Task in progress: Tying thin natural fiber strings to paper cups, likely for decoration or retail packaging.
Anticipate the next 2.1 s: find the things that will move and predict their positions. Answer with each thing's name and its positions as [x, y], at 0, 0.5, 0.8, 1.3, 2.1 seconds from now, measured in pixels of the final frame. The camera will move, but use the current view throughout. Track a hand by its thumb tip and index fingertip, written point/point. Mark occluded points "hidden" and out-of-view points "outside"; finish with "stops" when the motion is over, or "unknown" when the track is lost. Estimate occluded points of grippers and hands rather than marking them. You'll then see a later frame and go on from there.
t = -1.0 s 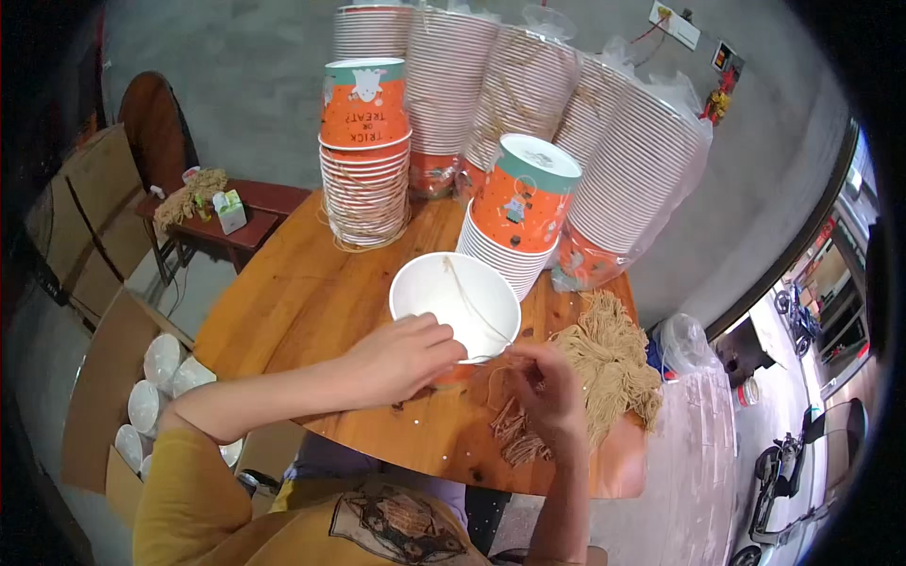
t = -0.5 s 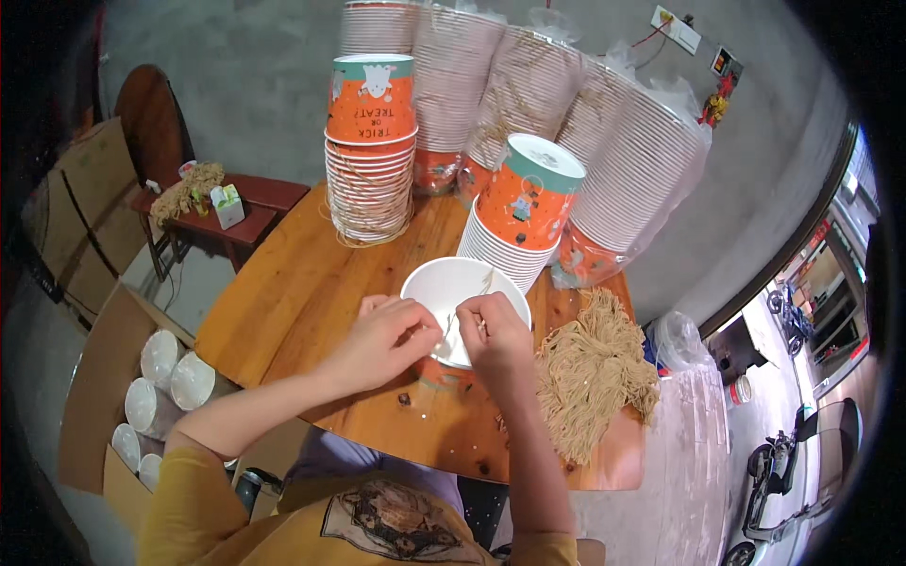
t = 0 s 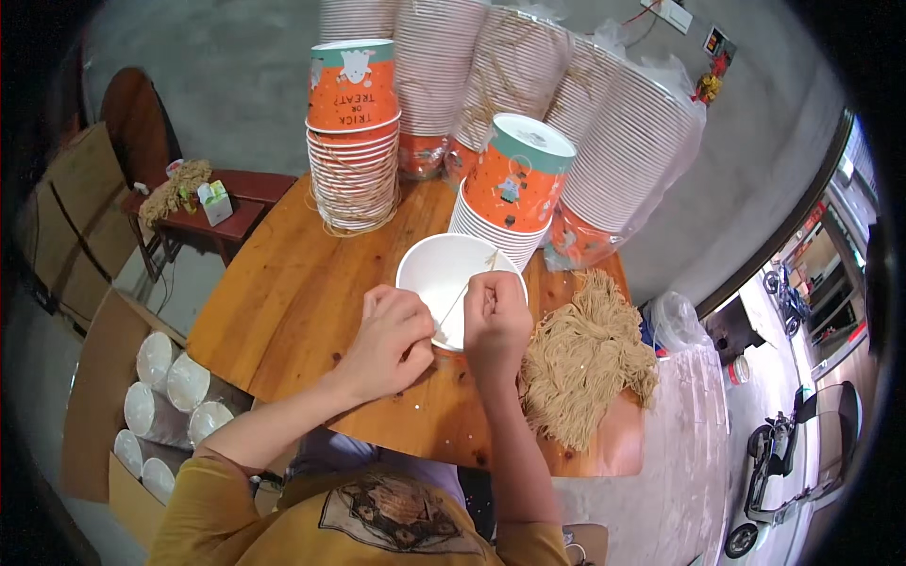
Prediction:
orange Halloween paper cup: [456, 294] [412, 295] [273, 216] [351, 62] [364, 81]
thin natural fiber string: [456, 303] [431, 313] hidden hidden hidden
left hand: [426, 338]/[421, 335] [382, 319]/[387, 300] [222, 232]/[232, 184] [241, 294]/[249, 275] [362, 70]/[341, 31]
right hand: [477, 285]/[480, 288] [444, 333]/[447, 316] [345, 224]/[356, 233] [382, 94]/[375, 106] [519, 160]/[532, 147]

